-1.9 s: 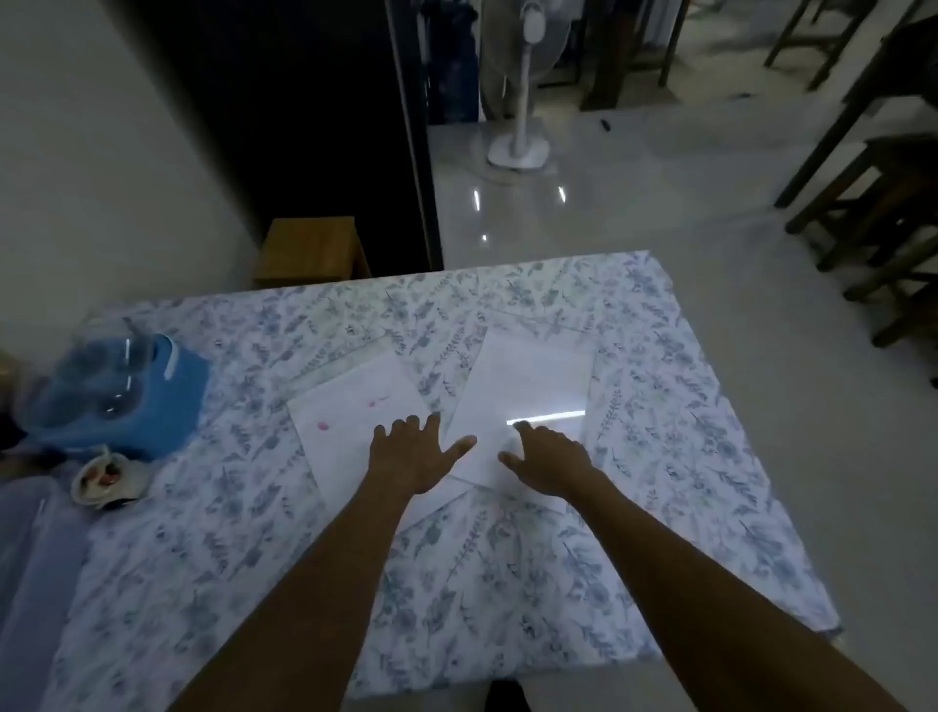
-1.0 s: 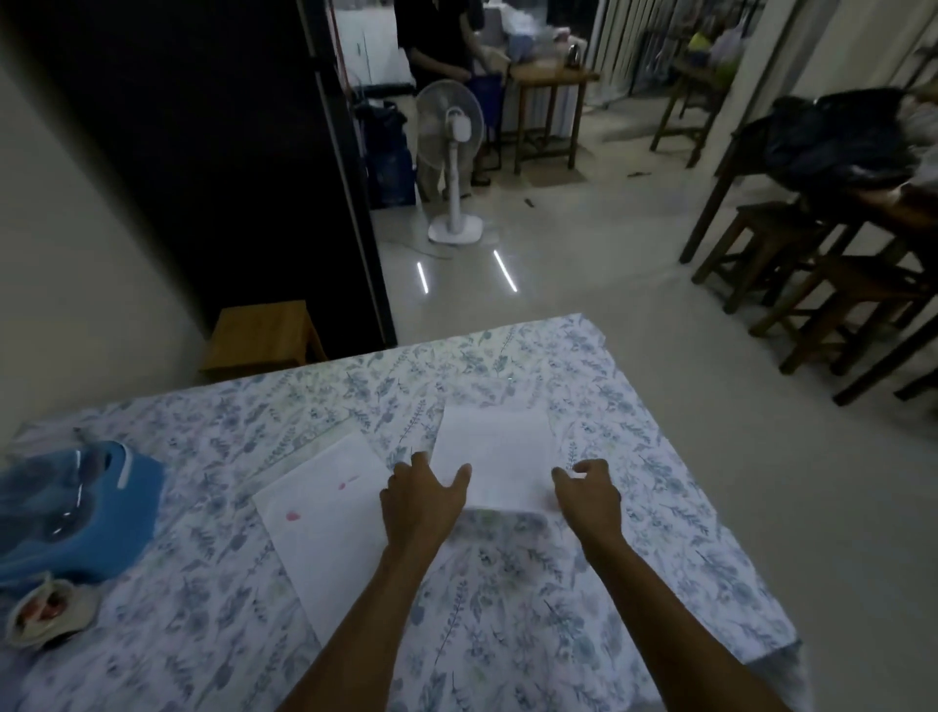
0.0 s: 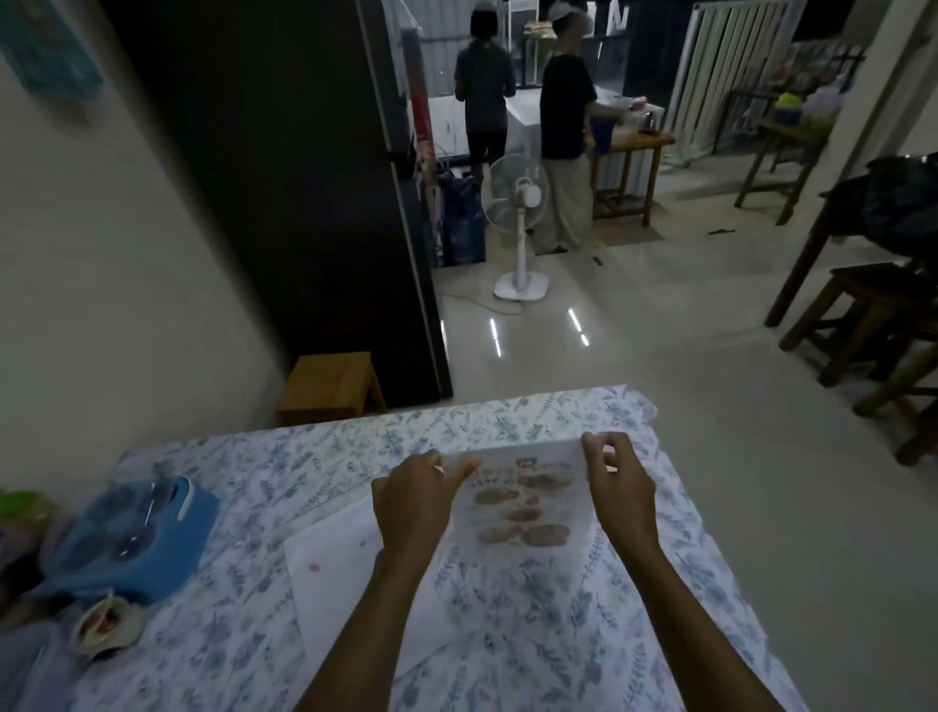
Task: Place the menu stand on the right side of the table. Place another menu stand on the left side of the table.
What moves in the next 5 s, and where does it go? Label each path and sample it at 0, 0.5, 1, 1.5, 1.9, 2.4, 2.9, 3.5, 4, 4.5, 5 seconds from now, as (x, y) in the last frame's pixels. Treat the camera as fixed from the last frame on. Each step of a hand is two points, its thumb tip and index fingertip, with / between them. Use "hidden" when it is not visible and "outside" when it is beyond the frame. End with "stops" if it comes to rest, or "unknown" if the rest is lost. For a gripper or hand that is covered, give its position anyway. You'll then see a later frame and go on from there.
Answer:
Chinese food menu stand: (359, 584) (359, 584) (359, 584) (359, 584) (359, 584) (359, 596) (336, 573) (294, 643) (311, 548) (322, 512) (330, 505)
left hand: (479, 454)/(439, 491) (475, 430)/(447, 463) (455, 431)/(439, 437) (348, 512)/(342, 507) (260, 614)/(254, 613) (316, 643)/(300, 641) (268, 607)/(249, 609) (179, 671)/(183, 656) (193, 535)/(195, 546) (211, 474)/(201, 486) (219, 462)/(210, 470)
right hand: (592, 432)/(586, 447) (583, 415)/(579, 422) (555, 456)/(591, 432) (411, 545)/(442, 511) (333, 618)/(360, 583) (397, 620)/(428, 592) (372, 586)/(401, 574) (306, 689)/(338, 662) (331, 498)/(352, 501) (333, 433)/(358, 441) (332, 419)/(356, 426)

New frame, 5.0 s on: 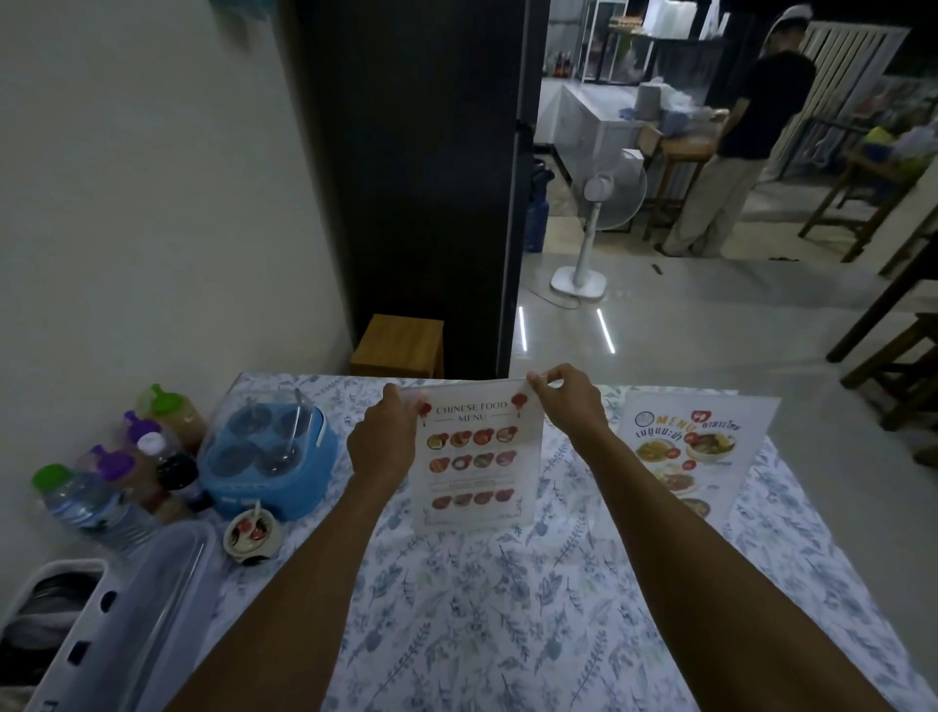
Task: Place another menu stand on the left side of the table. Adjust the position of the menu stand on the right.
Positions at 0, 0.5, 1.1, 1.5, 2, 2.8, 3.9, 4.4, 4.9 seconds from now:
Thai food menu stand: (686, 464) (686, 464) (686, 464) (686, 464) (686, 464) (692, 438) (720, 355) stops
left hand: (421, 392)/(401, 399) (434, 400)/(410, 376) (482, 434)/(461, 408) (592, 472)/(575, 441) (644, 475)/(604, 432) (656, 457)/(633, 444) (692, 369)/(666, 362) (690, 367)/(672, 361) (695, 367)/(676, 360)
right hand: (527, 369)/(540, 381) (536, 385)/(542, 397) (569, 445)/(587, 477) (665, 485)/(663, 504) (737, 495)/(763, 477) (746, 461)/(738, 454) (760, 371)/(761, 369) (754, 372)/(758, 371) (754, 380)/(764, 369)

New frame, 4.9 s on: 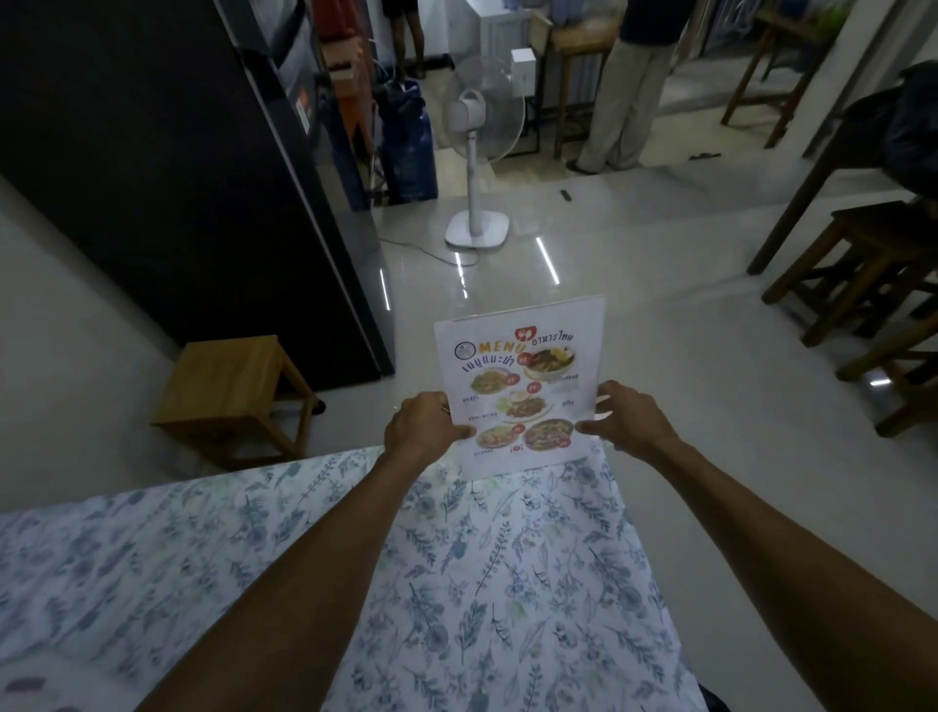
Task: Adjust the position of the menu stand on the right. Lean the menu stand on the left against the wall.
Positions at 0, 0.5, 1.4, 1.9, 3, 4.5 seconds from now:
Chinese food menu stand: (51, 690) (51, 690) (51, 690) (79, 710) outside outside
left hand: (481, 431)/(463, 415) (452, 454)/(414, 431) outside outside outside outside
right hand: (573, 427)/(594, 399) (584, 458)/(611, 421) outside/(200, 650) outside/(189, 653) outside outside

